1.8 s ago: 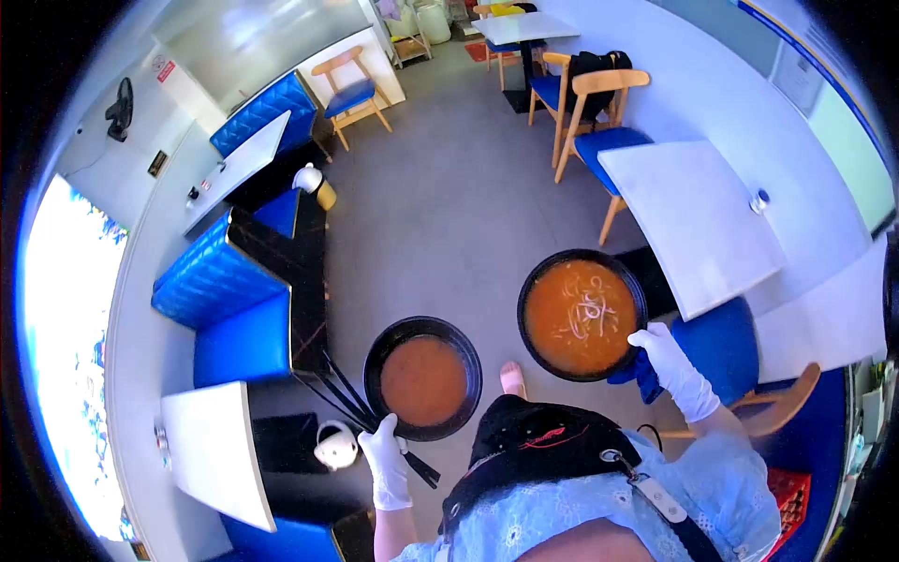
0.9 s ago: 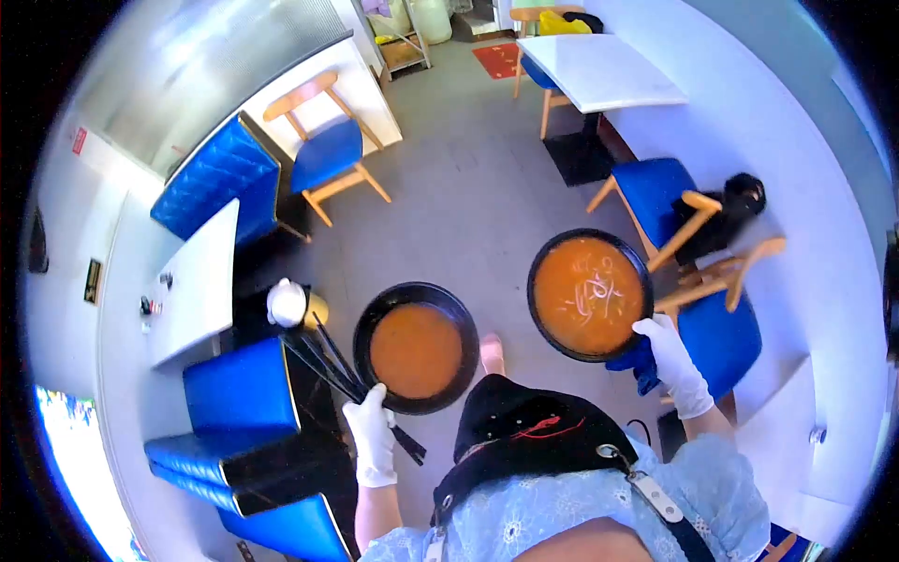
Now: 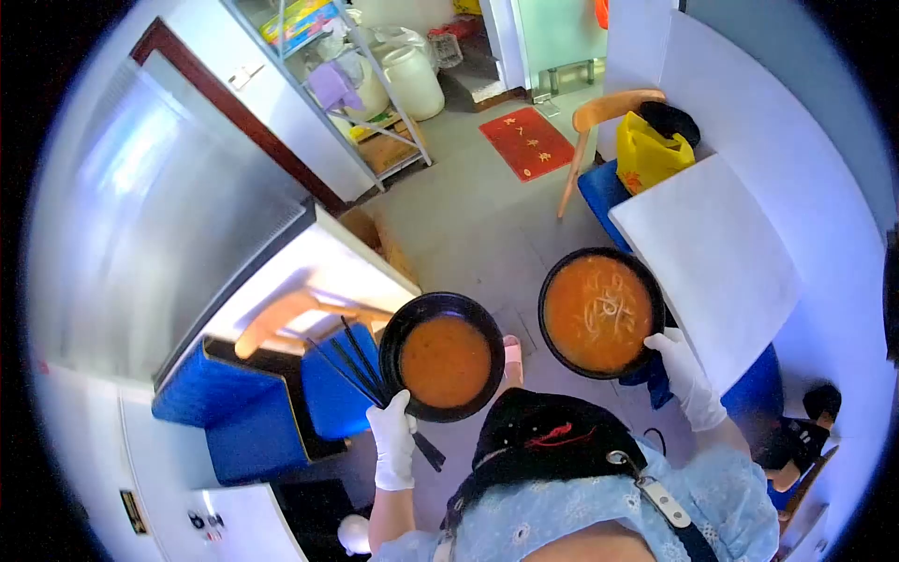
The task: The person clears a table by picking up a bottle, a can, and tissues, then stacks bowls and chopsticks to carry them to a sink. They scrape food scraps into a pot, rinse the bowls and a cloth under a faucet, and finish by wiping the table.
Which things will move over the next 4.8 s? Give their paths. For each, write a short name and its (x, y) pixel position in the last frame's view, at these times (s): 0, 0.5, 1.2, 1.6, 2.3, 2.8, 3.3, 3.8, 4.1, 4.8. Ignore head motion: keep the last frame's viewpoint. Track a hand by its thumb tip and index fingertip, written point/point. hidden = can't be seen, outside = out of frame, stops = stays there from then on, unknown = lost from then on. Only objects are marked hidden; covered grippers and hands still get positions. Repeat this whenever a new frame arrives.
black bowl: (601, 312) (527, 113) (549, 25) (598, 20) (668, 31) (698, 37) (705, 29) (700, 17) (690, 6) outside
black bowl: (441, 357) (424, 121) (495, 28) (557, 16) (636, 14) (659, 17) (667, 10) (669, 4) outside outside
bunch of black chopsticks: (375, 392) (380, 131) (466, 24) (534, 7) (619, 3) (645, 8) (656, 3) outside outside outside
blue cloth: (649, 379) (558, 142) (552, 37) (596, 28) (660, 34) (693, 39) (704, 32) (705, 22) (696, 12) outside
left hand: (405, 389)/(394, 398) (397, 133)/(393, 137) (476, 26)/(469, 29) (541, 12)/(540, 13) (623, 8)/(622, 7) (649, 11)/(648, 11) (660, 6)/(659, 6) (664, 2)/(663, 1) outside outside
right hand: (650, 340)/(642, 338) (557, 122)/(553, 128) (558, 30)/(556, 34) (604, 24)/(601, 26) (669, 34)/(667, 35) (700, 39)/(698, 41) (708, 31)/(706, 33) (706, 20)/(705, 21) (697, 10)/(695, 11) outside

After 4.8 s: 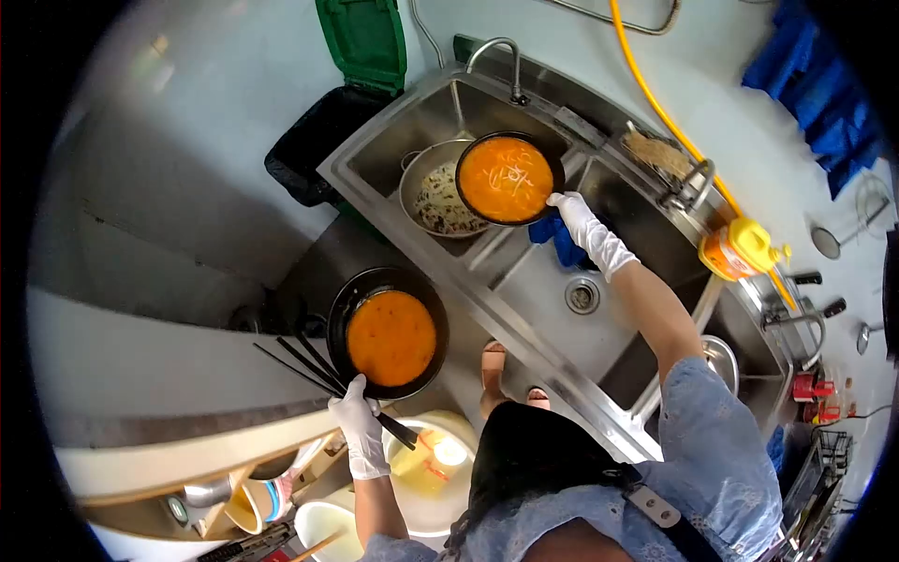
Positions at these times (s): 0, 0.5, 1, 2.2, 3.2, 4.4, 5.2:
black bowl: (508, 178) (476, 166) (467, 142) (613, 287) hidden hidden hidden
black bowl: (388, 333) (358, 225) (378, 180) (448, 168) (592, 247) (589, 234) (589, 234)
bunch of black chopsticks: (337, 388) (308, 250) (327, 189) hidden (571, 234) (696, 392) (696, 392)
blue cloth: (559, 237) (526, 175) (519, 147) (619, 349) (621, 343) (718, 464) (659, 249)
left hand: (359, 377)/(355, 382) (330, 248)/(330, 252) (349, 192)/(345, 197) (435, 157)/(431, 159) (580, 246)/(572, 251) (710, 401)/(692, 395) (650, 215)/(649, 222)
right hand: (550, 195)/(548, 200) (503, 154)/(511, 152) (486, 148)/(487, 142) (632, 309)/(634, 317) (637, 318)/(624, 321) (732, 460)/(721, 452) (691, 210)/(693, 190)

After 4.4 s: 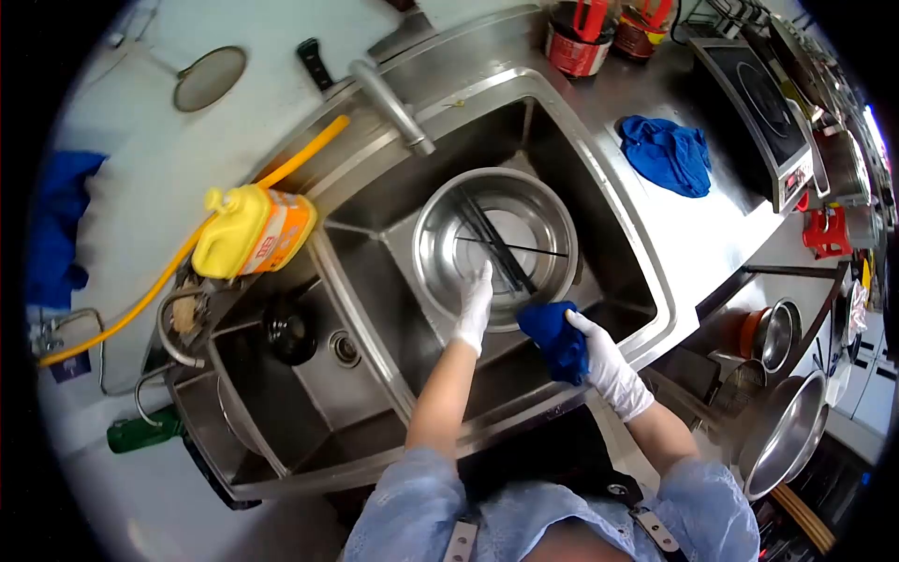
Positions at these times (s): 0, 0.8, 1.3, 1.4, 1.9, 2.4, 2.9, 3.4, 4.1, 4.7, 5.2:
blue cloth: (556, 339) (242, 376) (257, 366) (258, 363) (247, 357) (249, 349) (251, 340) (253, 332) (261, 360) (250, 363) (264, 352)
left hand: (489, 261)/(480, 271) (214, 382)/(225, 367) (226, 365)/(236, 350) (225, 365)/(236, 350) (234, 365)/(245, 338) (263, 354)/(271, 344) (228, 360)/(232, 349) (233, 361)/(227, 367) (229, 359)/(241, 342) (237, 364)/(244, 357) (262, 345)/(272, 346)
right hand: (570, 308)/(547, 316) (224, 284)/(209, 271) (255, 351)/(245, 343) (260, 350)/(255, 346) (237, 355)/(240, 344) (253, 361)/(265, 356) (244, 362)/(247, 358) (239, 363)/(241, 357) (262, 327)/(275, 327) (259, 363)/(258, 346) (247, 365)/(250, 352)

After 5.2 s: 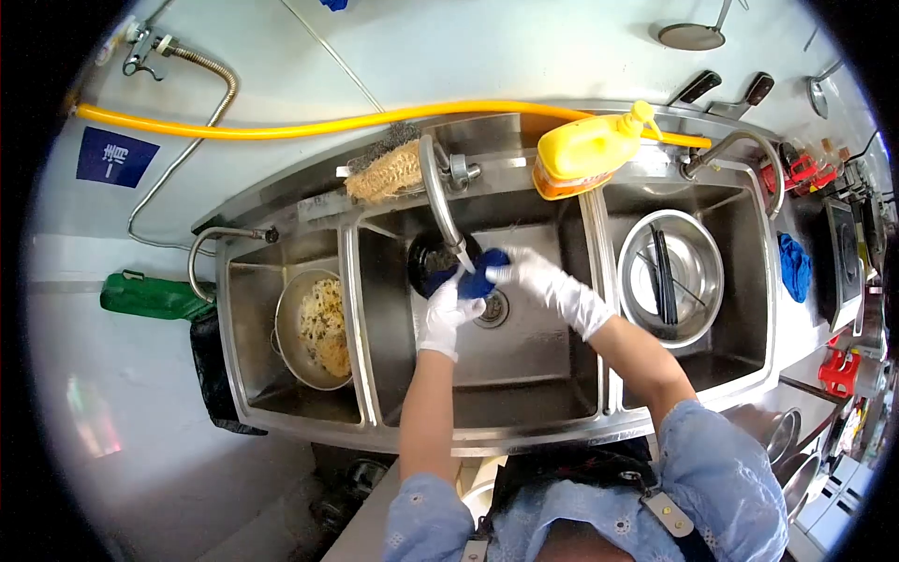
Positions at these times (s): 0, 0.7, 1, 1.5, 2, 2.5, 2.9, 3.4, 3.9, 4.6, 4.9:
blue cloth: (482, 274) (471, 277) (477, 270) (471, 269) (479, 291) (449, 350) (483, 360) (511, 351) (544, 380) outside outside
metal faucet handle: (480, 170) (480, 170) (480, 170) (478, 166) (461, 169) (461, 169) (461, 169) hidden hidden hidden hidden
left hand: (460, 265)/(474, 271) (494, 283)/(491, 291) (463, 256)/(482, 266) (454, 254)/(486, 262) (464, 289)/(498, 283) (478, 368)/(482, 366) (499, 357)/(485, 356) (506, 354)/(498, 356) (514, 369)/(508, 366) outside outside
right hand: (483, 279)/(475, 266) (445, 250)/(442, 249) (479, 212)/(490, 201) (488, 178)/(490, 177) (494, 254)/(461, 261) (413, 325)/(407, 337) (452, 316)/(456, 334) (498, 310)/(497, 320) (504, 355)/(500, 344) outside outside

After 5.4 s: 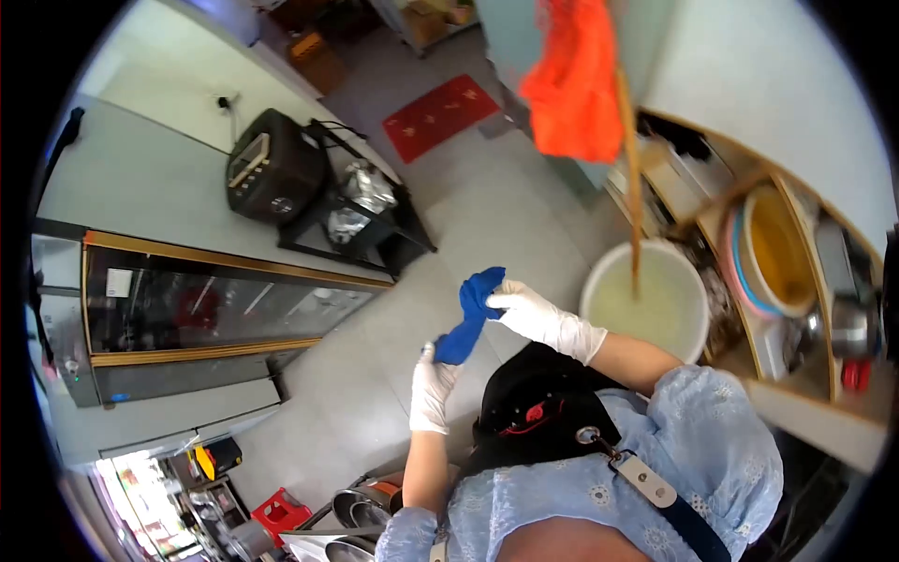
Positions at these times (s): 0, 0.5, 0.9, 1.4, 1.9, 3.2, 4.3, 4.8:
blue cloth: (471, 315) (388, 101) (377, 43) (326, 21) (270, 60) (168, 190) (130, 281) (128, 302)
left hand: (429, 342)/(445, 338) (371, 103)/(377, 104) (353, 34)/(357, 36) (323, 42)/(325, 45) (276, 59)/(280, 58) (165, 197)/(163, 200) (126, 273)/(127, 274) (128, 306)/(128, 304)
right hand: (488, 301)/(480, 299) (383, 80)/(378, 85) (386, 15)/(385, 14) (323, 7)/(320, 11) (252, 43)/(249, 46) (164, 178)/(164, 182) (128, 277)/(128, 279) (122, 303)/(124, 304)

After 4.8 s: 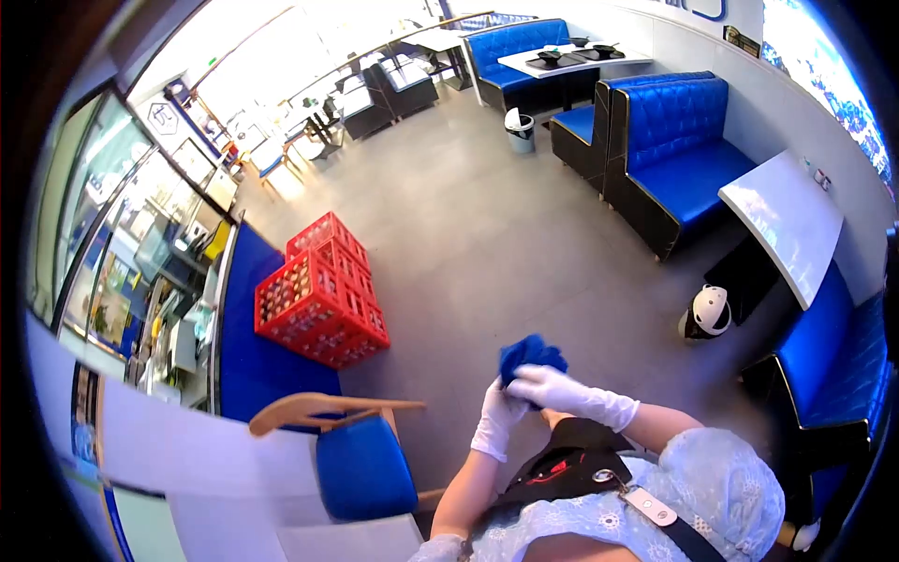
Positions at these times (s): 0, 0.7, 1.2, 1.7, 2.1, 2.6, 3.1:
blue cloth: (531, 362) (385, 187) (403, 121) (447, 86) (524, 70) (533, 70) (537, 70)
left hand: (507, 373)/(521, 365) (374, 173)/(389, 172) (394, 110)/(406, 110) (441, 73)/(451, 78) (477, 72)/(482, 79) (520, 62)/(523, 68) (533, 65)/(534, 67)
right hand: (516, 385)/(513, 383) (389, 175)/(385, 176) (395, 117)/(394, 118) (448, 79)/(447, 82) (522, 62)/(521, 63) (530, 66)/(534, 63) (552, 53)/(554, 51)

